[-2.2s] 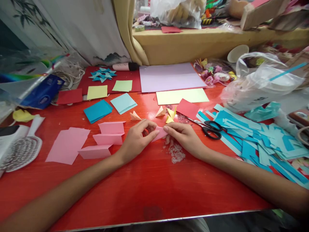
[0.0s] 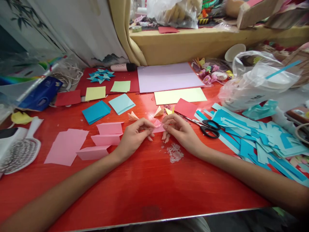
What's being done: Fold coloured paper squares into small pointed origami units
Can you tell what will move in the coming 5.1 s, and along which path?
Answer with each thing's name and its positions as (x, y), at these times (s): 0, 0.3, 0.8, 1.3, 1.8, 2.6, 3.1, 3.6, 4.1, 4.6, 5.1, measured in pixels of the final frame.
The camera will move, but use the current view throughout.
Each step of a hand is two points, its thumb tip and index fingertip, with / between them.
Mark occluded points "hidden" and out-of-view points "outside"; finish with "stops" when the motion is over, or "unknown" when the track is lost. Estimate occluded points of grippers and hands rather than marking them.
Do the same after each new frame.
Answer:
small pink origami unit: (157, 127) (158, 127) (157, 127) (157, 127) (157, 130) (159, 132) (159, 138) (158, 137) (160, 135) (152, 127) (153, 129)
left hand: (154, 129)/(154, 129) (154, 130)/(155, 129) (155, 129)/(155, 129) (153, 129)/(157, 131) (156, 131)/(156, 131) (159, 133)/(154, 135) (159, 134)/(154, 140) (156, 131)/(153, 134) (160, 138)/(167, 125) (154, 126)/(155, 128) (154, 126)/(157, 129)
right hand: (164, 126)/(163, 124) (165, 127)/(163, 128) (165, 127)/(162, 127) (164, 127)/(160, 128) (164, 129)/(159, 130) (159, 132)/(160, 137) (157, 139)/(166, 143) (158, 138)/(166, 146) (161, 134)/(163, 143) (160, 129)/(158, 129) (158, 135)/(151, 134)

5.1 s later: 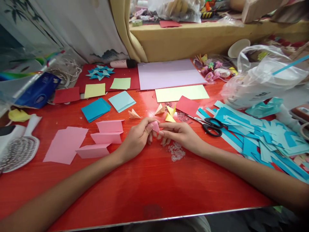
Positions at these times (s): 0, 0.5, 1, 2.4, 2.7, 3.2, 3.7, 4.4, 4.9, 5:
small pink origami unit: (154, 126) (155, 125) (158, 131) (158, 123) (163, 119) (146, 120) stops
creased pink paper square: (110, 126) (110, 126) (110, 126) (110, 126) (110, 126) (110, 126) hidden hidden hidden (114, 100)
left hand: (155, 124)/(158, 127) (158, 126)/(158, 128) (159, 129)/(158, 134) (154, 125)/(151, 132) (154, 131)/(151, 138) (155, 148)/(150, 152) (125, 124)/(114, 128) (119, 123)/(115, 129) (105, 120)/(110, 122) (111, 114)/(116, 112)
right hand: (159, 133)/(152, 131) (162, 128)/(159, 131) (159, 134)/(161, 140) (163, 125)/(166, 134) (167, 118)/(169, 127) (171, 114)/(170, 127) (172, 113)/(168, 127) (169, 117)/(167, 131) (168, 118)/(167, 131) (167, 119)/(167, 130)

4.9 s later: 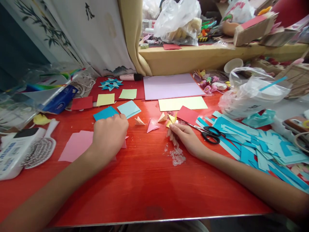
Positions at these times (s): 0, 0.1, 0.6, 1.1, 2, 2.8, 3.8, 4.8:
creased pink paper square: hidden (125, 109) (164, 126) (162, 135) (165, 146) (168, 145) (169, 144) (167, 150)
left hand: (117, 125)/(120, 127) (123, 120)/(126, 118) (157, 132)/(156, 135) (158, 133)/(157, 135) (157, 142)/(161, 143) (160, 147)/(165, 146) (161, 146)/(164, 146) (160, 143)/(161, 136)
right hand: (170, 125)/(169, 137) (169, 126)/(169, 136) (167, 129)/(166, 130) (167, 133)/(164, 134) (166, 133)/(162, 140) (167, 132)/(165, 139) (164, 137)/(158, 127) (163, 143)/(157, 130)

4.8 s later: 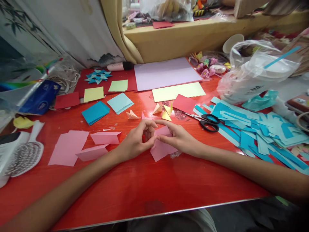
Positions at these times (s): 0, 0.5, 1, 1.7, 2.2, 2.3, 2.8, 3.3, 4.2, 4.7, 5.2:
creased pink paper square: (163, 144) (164, 136) (166, 129) (161, 135) (161, 138) (161, 139) (161, 140) (161, 142) (159, 144) (160, 145) (155, 132)
left hand: (154, 137)/(155, 130) (154, 138)/(156, 129) (153, 139)/(153, 133) (151, 130)/(148, 133) (152, 128)/(149, 136) (151, 128)/(149, 136) (151, 124)/(148, 135) (153, 127)/(150, 134) (153, 129)/(150, 135) (154, 130)/(152, 136) (143, 120)/(142, 128)
right hand: (158, 137)/(151, 123) (163, 129)/(157, 117) (167, 122)/(161, 112) (161, 125)/(155, 121) (164, 126)/(154, 123) (163, 127)/(154, 125) (164, 128)/(154, 127) (159, 127)/(155, 130) (157, 132)/(159, 138) (155, 133)/(161, 139) (167, 116)/(171, 122)

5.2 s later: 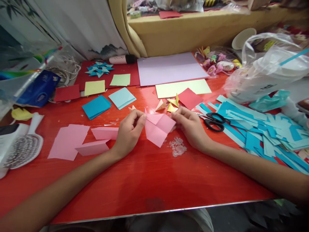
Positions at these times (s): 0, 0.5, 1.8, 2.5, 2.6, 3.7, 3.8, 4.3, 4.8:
creased pink paper square: (159, 128) (167, 119) (164, 122) (164, 127) (163, 128) (164, 130) (164, 128) (165, 115) (161, 118)
left hand: (146, 116)/(145, 124) (156, 123)/(151, 129) (156, 125)/(152, 125) (155, 122)/(158, 117) (155, 122)/(158, 118) (156, 121)/(155, 127) (155, 120)/(154, 125) (155, 121)/(152, 124) (155, 123)/(154, 120)
right hand: (171, 113)/(175, 119) (166, 118)/(166, 106) (168, 117)/(164, 117) (168, 120)/(160, 115) (168, 121)/(159, 117) (168, 121)/(160, 121) (168, 119)/(161, 113) (163, 122)/(163, 124) (163, 123)/(161, 122)

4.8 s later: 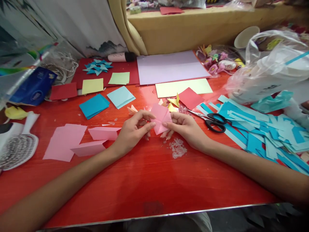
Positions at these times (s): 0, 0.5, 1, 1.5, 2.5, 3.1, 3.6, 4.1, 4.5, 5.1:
creased pink paper square: (161, 119) (160, 121) (159, 123) (160, 123) (164, 120) (160, 127) (161, 125) (161, 129) (161, 130) (162, 134)
left hand: (155, 123)/(154, 120) (156, 125)/(154, 126) (155, 125)/(152, 125) (156, 127)/(153, 127) (161, 132)/(158, 114) (154, 122)/(152, 133) (154, 122)/(155, 119) (153, 123)/(156, 120) (152, 121)/(159, 120) (156, 126)/(157, 130)
right hand: (163, 124)/(161, 123) (162, 125)/(159, 122) (159, 130)/(157, 135) (158, 130)/(159, 136) (161, 125)/(163, 132) (160, 132)/(163, 138) (161, 126)/(160, 131) (167, 118)/(162, 118) (169, 119)/(163, 120) (165, 122)/(162, 118)

